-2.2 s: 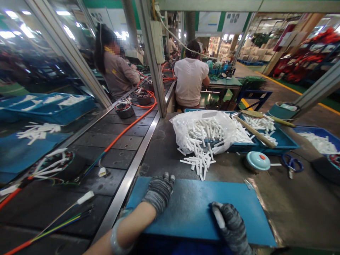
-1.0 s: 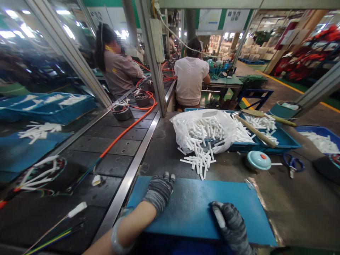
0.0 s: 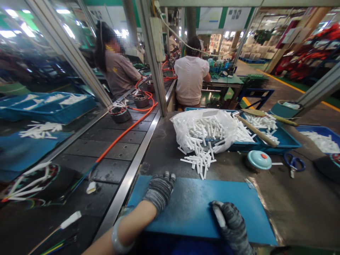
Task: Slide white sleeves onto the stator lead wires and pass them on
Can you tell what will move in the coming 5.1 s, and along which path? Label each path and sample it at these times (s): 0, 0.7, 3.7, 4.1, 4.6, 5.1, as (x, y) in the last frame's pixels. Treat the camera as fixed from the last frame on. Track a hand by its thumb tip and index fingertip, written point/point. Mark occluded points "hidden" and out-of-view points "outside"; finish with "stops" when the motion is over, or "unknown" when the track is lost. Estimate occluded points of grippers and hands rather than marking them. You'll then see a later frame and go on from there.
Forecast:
wound stator with orange cable: (120, 113) (120, 113) (172, 220) (186, 211) (191, 222) (188, 225)
left hand: (170, 186)/(173, 175) (171, 187)/(173, 175) (170, 209)/(179, 186) (162, 174)/(173, 164) (161, 226)/(170, 200) (186, 207)/(191, 198)
right hand: (218, 209)/(213, 204) (217, 209)/(213, 204) (221, 215)/(214, 208) (191, 224)/(186, 208) (203, 203)/(196, 195) (200, 205)/(193, 195)

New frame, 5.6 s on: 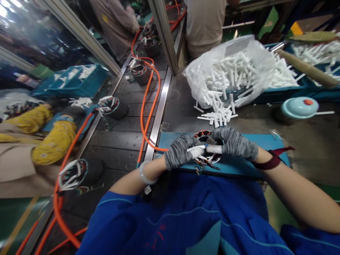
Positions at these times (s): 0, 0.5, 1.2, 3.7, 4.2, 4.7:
white insulating sleeve: hidden hidden hidden (230, 150) (220, 147) (228, 147)
left hand: (203, 150)/(202, 153) (205, 148)/(196, 149) (195, 154)/(198, 142) (204, 164)/(204, 152) (207, 160)/(204, 150) (199, 161)/(212, 159)
right hand: (205, 149)/(210, 150) (210, 149)/(205, 141) (221, 147)/(219, 141) (228, 150)/(223, 147) (228, 139)/(218, 140) (232, 140)/(236, 135)

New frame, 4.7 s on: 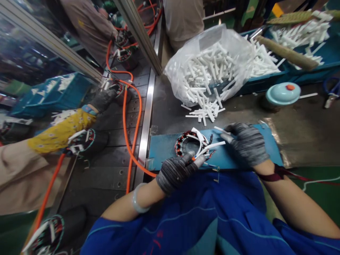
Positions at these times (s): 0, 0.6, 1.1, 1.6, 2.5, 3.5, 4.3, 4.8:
wound stator with orange cable: (190, 147) (191, 146) (190, 147) (191, 147) (194, 146) (99, 183) (35, 202) (35, 202)
white insulating sleeve: (222, 130) (221, 148) (216, 149) (212, 159) (213, 154) hidden hidden hidden
left hand: (189, 163)/(202, 158) (188, 164)/(202, 158) (190, 163)/(203, 157) (196, 164)/(203, 158) (201, 170)/(198, 151) (115, 172)/(106, 173) (191, 145)/(188, 128) (188, 147)/(188, 131)
right hand: (221, 136)/(225, 130) (223, 149)/(221, 145) (222, 148)/(219, 145) (210, 161)/(209, 161) (233, 145)/(221, 143) (224, 152)/(222, 145) (224, 150)/(220, 145) (222, 147)/(220, 144)

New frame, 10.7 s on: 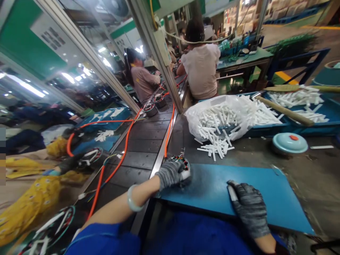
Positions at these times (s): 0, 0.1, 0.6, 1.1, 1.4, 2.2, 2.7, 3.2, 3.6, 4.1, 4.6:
wound stator with orange cable: (181, 172) (192, 178) (199, 175) (193, 175) (190, 174) (196, 173) (197, 175) (199, 176) (199, 174) (197, 171) (196, 168)
left hand: (188, 174)/(188, 169) (196, 178)/(204, 165) (204, 183)/(209, 180) (197, 174)/(199, 169) (195, 173)/(200, 168) (201, 177)/(196, 175) (207, 176)/(201, 174) (215, 179)/(208, 175) (208, 178)/(199, 173) (186, 185)/(196, 165) (203, 189)/(196, 164)
right hand: (232, 187)/(230, 181) (232, 187)/(229, 180) (217, 195)/(208, 184) (197, 176)/(202, 173) (199, 177)/(201, 171) (205, 180)/(207, 171) (213, 178)/(209, 175) (214, 172)/(213, 172) (215, 173)/(215, 173) (214, 192)/(218, 187) (220, 161)/(220, 155)

